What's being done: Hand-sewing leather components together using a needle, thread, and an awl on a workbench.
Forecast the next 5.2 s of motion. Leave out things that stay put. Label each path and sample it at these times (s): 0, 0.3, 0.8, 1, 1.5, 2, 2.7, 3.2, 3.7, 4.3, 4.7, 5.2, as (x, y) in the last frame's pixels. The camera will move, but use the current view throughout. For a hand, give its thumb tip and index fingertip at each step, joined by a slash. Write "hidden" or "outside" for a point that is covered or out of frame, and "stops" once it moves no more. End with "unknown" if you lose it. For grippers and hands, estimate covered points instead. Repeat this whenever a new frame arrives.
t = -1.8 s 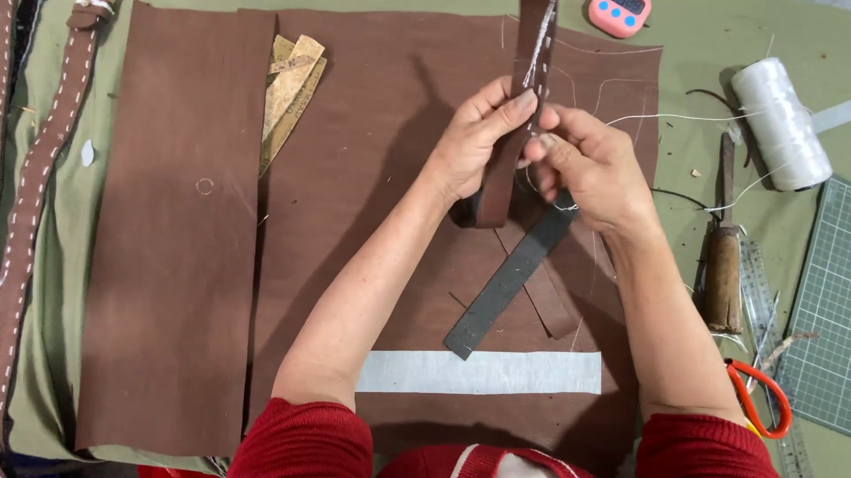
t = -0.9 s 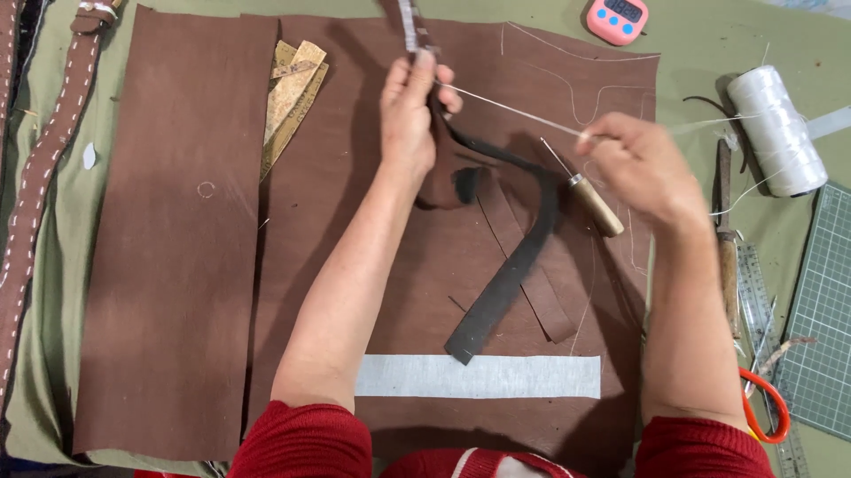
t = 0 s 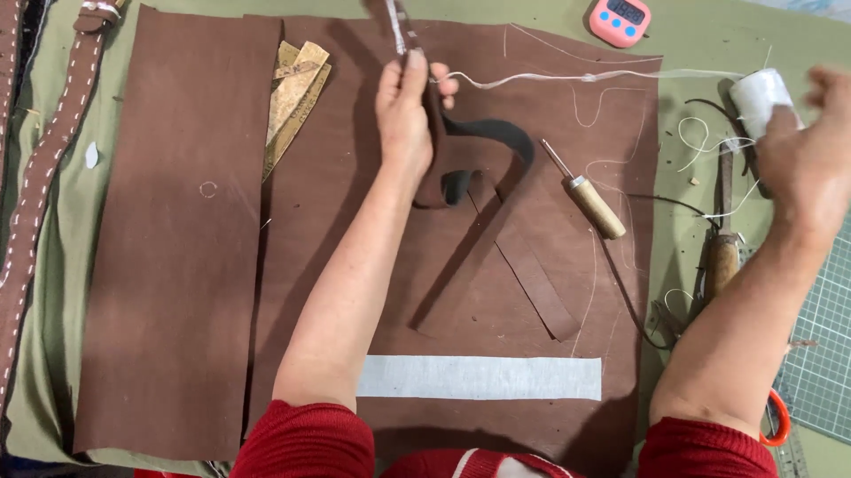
brown leather strap with white stitching: (433, 186) (493, 186) (533, 156) (544, 164) (585, 181) (633, 179) (558, 156) (561, 171) (564, 192) (525, 140) (533, 154) (543, 153)
length of white thread: (589, 78) (600, 99) (634, 116) (634, 116) (586, 93) (502, 140) (663, 151) stops
left hand: (417, 55)/(423, 58) (497, 75)/(498, 70) (535, 77)/(543, 65) (519, 73)/(526, 60) (461, 31)/(464, 18) (492, 88)/(486, 106) (549, 88)/(553, 89) (536, 82)/(532, 73) (473, 44)/(483, 42) (494, 65)/(504, 59) (504, 67)/(512, 64) (508, 72)/(525, 67)
right hand: (786, 106)/(817, 74) (624, 106)/(615, 127) (531, 158)/(538, 156) (537, 152)/(539, 167) (581, 187)/(553, 155) (630, 153)/(616, 105) (553, 176)/(569, 111) (540, 198)/(546, 119) (566, 244)/(548, 148) (521, 187)/(540, 152) (540, 167)/(557, 170) (543, 159)/(557, 127)

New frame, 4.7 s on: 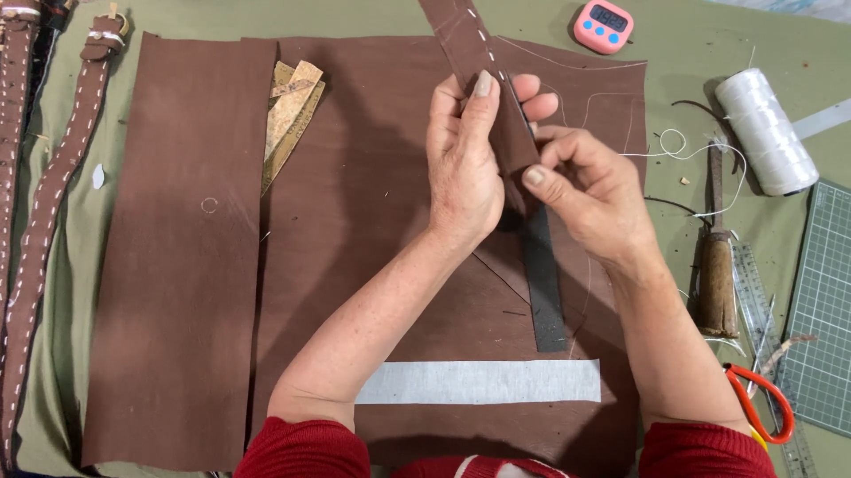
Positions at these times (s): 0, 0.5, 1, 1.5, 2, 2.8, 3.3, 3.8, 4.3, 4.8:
brown leather strap with white stitching: (519, 162) (529, 161) (551, 159) (521, 132) (544, 144) (540, 151) (551, 142) (553, 150) (551, 150) (543, 137)
awl with light wooden handle: (586, 209) (586, 209) (586, 209) (594, 216) (642, 226) (696, 148) (612, 239) (636, 237) (622, 233) (577, 230)
length of white thread: (641, 155) (641, 155) (641, 155) (641, 155) (582, 168) (589, 185) (591, 146) (590, 150) (584, 150) (598, 153)
left hand: (485, 80)/(494, 76) (489, 85)/(506, 79) (533, 96)/(528, 63) (504, 83)/(497, 55) (547, 107)/(542, 72) (551, 110)/(552, 81) (568, 123)/(570, 89) (571, 127)/(571, 87) (569, 126)/(567, 88) (557, 120)/(556, 91)
right hand: (527, 174)/(544, 177) (530, 166)/(543, 135) (557, 154)/(559, 142) (558, 195)/(574, 177) (629, 175)/(620, 103) (681, 148)/(682, 91) (591, 183)/(578, 116) (610, 180)/(588, 112) (595, 179)/(579, 112) (559, 164)/(563, 152)

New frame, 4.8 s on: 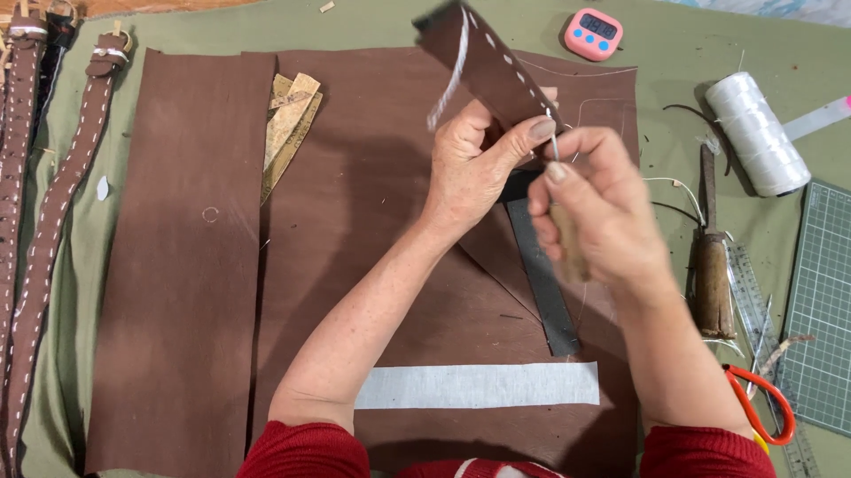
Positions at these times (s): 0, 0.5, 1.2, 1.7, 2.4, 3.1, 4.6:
brown leather strap with white stitching: (535, 143) (523, 165) (537, 180) (543, 165) (539, 143) (546, 158) (539, 154)
length of white thread: (588, 158) (598, 159) (600, 145) (602, 146) (608, 155) (619, 156) (601, 128)
left hand: (547, 127)/(546, 98) (547, 156)/(550, 138) (558, 163)/(569, 158) (556, 157)/(549, 122) (550, 145)/(549, 199) (540, 154)/(547, 156) (519, 146)/(547, 137)
right hand: (551, 170)/(554, 158) (536, 157)/(519, 162) (572, 130)/(545, 151) (573, 124)/(549, 147) (577, 125)/(554, 168) (560, 134)/(535, 173) (557, 148)/(527, 184)

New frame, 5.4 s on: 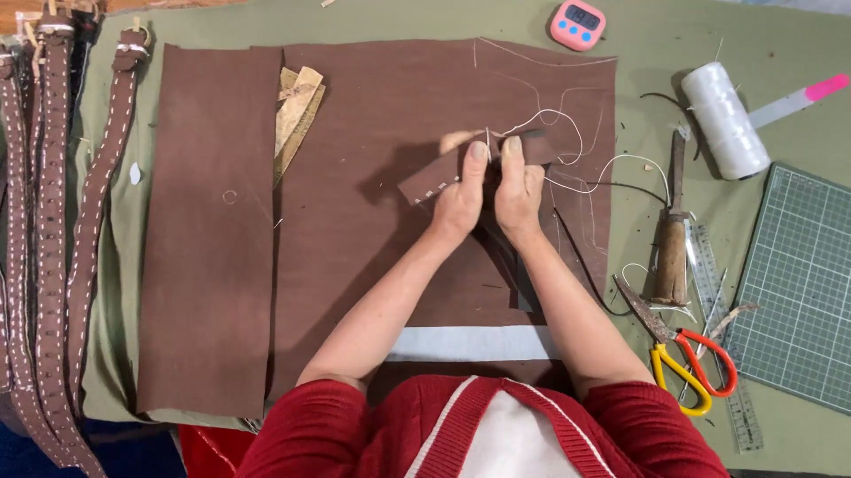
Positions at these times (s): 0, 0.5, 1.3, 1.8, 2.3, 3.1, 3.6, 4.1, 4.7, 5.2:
brown leather strap with white stitching: (495, 146) (497, 150) (460, 155) (495, 221) (517, 241) (487, 231) (492, 224) (480, 251) (464, 223) (449, 210)
length of white thread: (578, 139) (578, 136) (533, 161) (498, 245) (613, 249) (498, 248) (551, 261) (608, 275) (513, 181) (546, 204)
left hand: (484, 148)/(483, 132) (482, 140)/(474, 146) (457, 145)/(455, 139) (428, 200)/(410, 180) (463, 174)/(466, 193) (419, 199)/(426, 225) (413, 203)/(435, 192) (435, 239)/(466, 237) (426, 186)/(449, 182) (359, 164)/(381, 163)
right hand: (509, 142)/(489, 166) (500, 129)/(486, 195) (506, 226)/(505, 214) (594, 155)/(518, 171) (745, 251)/(755, 272) (668, 284)/(662, 254) unknown

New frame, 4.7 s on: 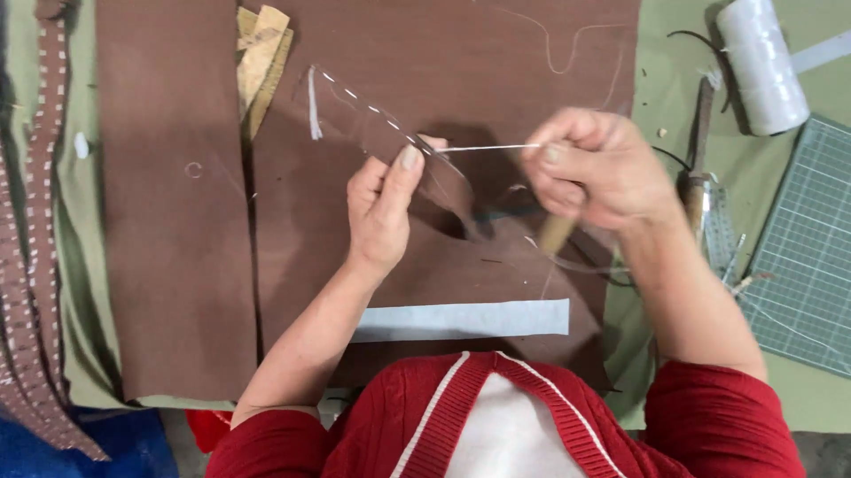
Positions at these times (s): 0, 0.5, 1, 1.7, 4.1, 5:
brown leather strap with white stitching: (455, 197) (438, 179) (451, 177) (446, 195) (484, 189) (485, 196)
length of white thread: (512, 147) (550, 169) (576, 184) (600, 180) (564, 159) (541, 70)
left hand: (410, 155)/(437, 147) (331, 128)/(357, 125) (360, 126)/(382, 121) (367, 124)/(390, 116) (386, 186)/(377, 208) (385, 188)/(372, 212)

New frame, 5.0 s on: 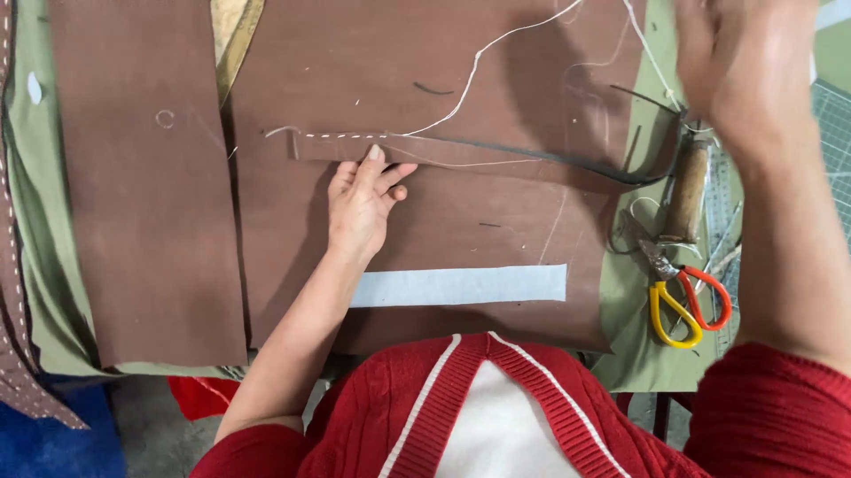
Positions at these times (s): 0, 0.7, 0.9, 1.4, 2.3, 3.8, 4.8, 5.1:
brown leather strap with white stitching: (485, 159) (491, 165) (496, 164) (497, 162) (506, 159) (523, 151) (500, 156) (548, 158)
awl with light wooden handle: hidden hidden hidden hidden hidden (592, 184) (519, 155) (485, 104)
length of white thread: (552, 20) (526, 30) stops
left hand: (379, 148)/(365, 175) (383, 191)/(386, 187) (450, 186)/(442, 154) (469, 171)/(458, 145) (483, 171)/(479, 147) (384, 157)/(379, 151) (435, 202)/(420, 167) (436, 202)/(421, 167)
right hand: (678, 33)/(683, 50) (573, 193)/(576, 152) (578, 188)/(580, 149) (610, 191)/(604, 145) (656, 170)/(660, 159) (570, 181)/(589, 156) (491, 165)/(490, 130) (490, 102)/(465, 90)

